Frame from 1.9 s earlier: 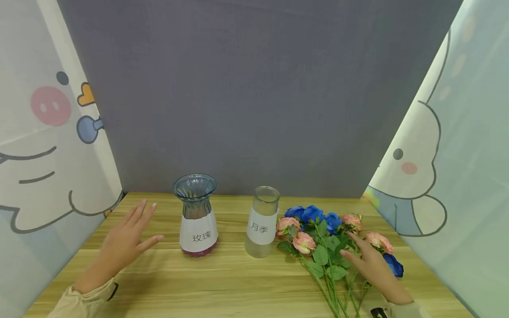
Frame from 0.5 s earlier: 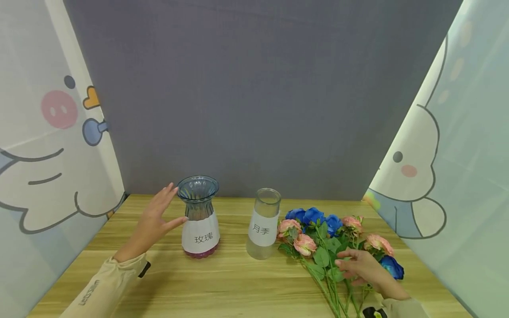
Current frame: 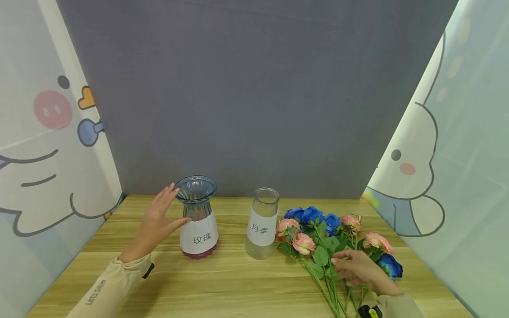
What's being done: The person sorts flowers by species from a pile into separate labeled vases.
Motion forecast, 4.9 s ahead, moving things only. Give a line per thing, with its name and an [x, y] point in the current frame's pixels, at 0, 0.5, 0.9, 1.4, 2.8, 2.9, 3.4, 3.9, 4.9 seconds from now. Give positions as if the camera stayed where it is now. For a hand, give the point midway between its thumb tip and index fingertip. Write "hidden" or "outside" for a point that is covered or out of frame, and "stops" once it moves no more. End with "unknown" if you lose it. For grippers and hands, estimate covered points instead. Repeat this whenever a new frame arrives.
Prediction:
blue artificial rose: [312, 216] [312, 216] [312, 215] [313, 216] [338, 188] [342, 185] [383, 191] [398, 192] [359, 169]
right hand: [335, 265] [336, 267] [333, 276] [332, 277] [334, 248] [335, 244] [348, 232] [343, 226] [300, 213]

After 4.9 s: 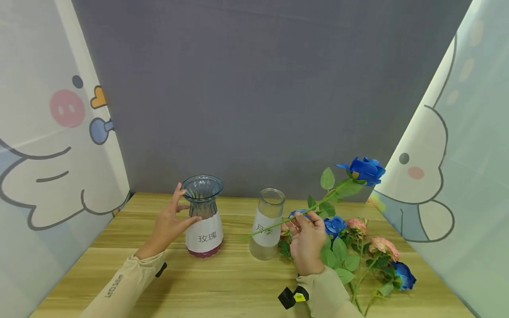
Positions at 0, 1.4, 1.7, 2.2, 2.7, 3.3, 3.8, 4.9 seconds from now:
blue artificial rose: [366, 171] [360, 134] [369, 118] [374, 102] [347, 94] [308, 85] [290, 89] [247, 107]
right hand: [305, 215] [295, 182] [300, 167] [296, 150] [274, 145] [248, 151] [241, 155] [221, 173]

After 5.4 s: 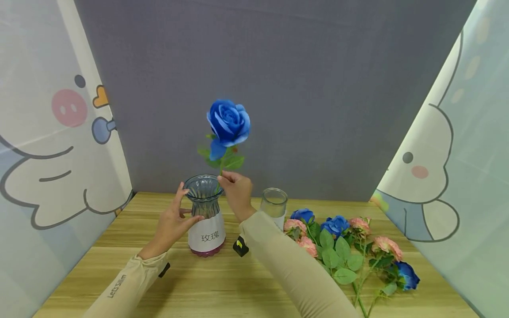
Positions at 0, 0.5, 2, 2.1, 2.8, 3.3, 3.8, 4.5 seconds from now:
blue artificial rose: [228, 124] hidden [224, 181] stops

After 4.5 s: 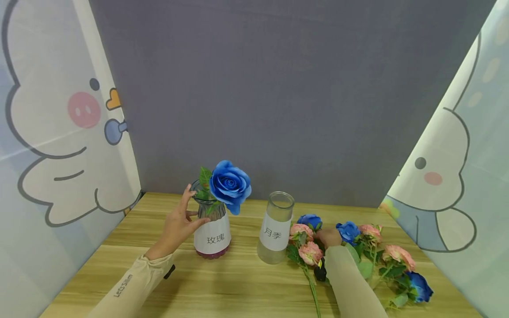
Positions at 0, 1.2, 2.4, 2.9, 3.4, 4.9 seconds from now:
blue artificial rose: [310, 222] [318, 200] [357, 163] [388, 163] [386, 184] [328, 167]
right hand: [320, 243] [324, 218] [355, 177] [381, 175] [379, 195] [314, 176]

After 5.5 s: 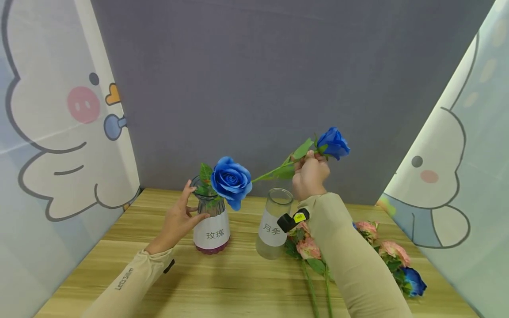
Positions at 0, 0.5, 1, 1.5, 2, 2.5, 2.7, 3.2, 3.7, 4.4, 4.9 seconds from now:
blue artificial rose: [333, 144] [349, 136] [329, 118] [315, 98] [306, 92] [283, 106] [280, 109] [269, 127] [255, 135] [232, 150] [212, 161]
right hand: [316, 152] [331, 141] [310, 129] [292, 112] [285, 109] [267, 123] [263, 128] [254, 145] [240, 155] [230, 170] [236, 170]

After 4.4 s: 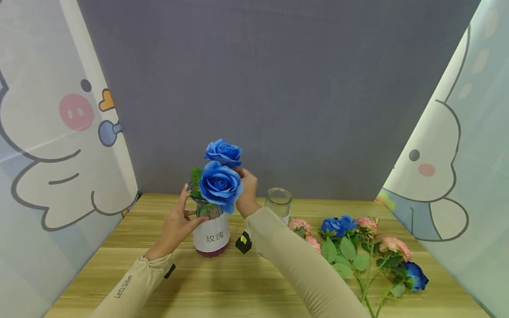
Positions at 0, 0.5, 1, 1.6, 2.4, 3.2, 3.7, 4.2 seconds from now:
blue artificial rose: [224, 153] [204, 165] stops
right hand: [225, 172] [231, 172] [268, 160] [341, 201] [342, 231] [329, 244] [330, 242] [329, 239]

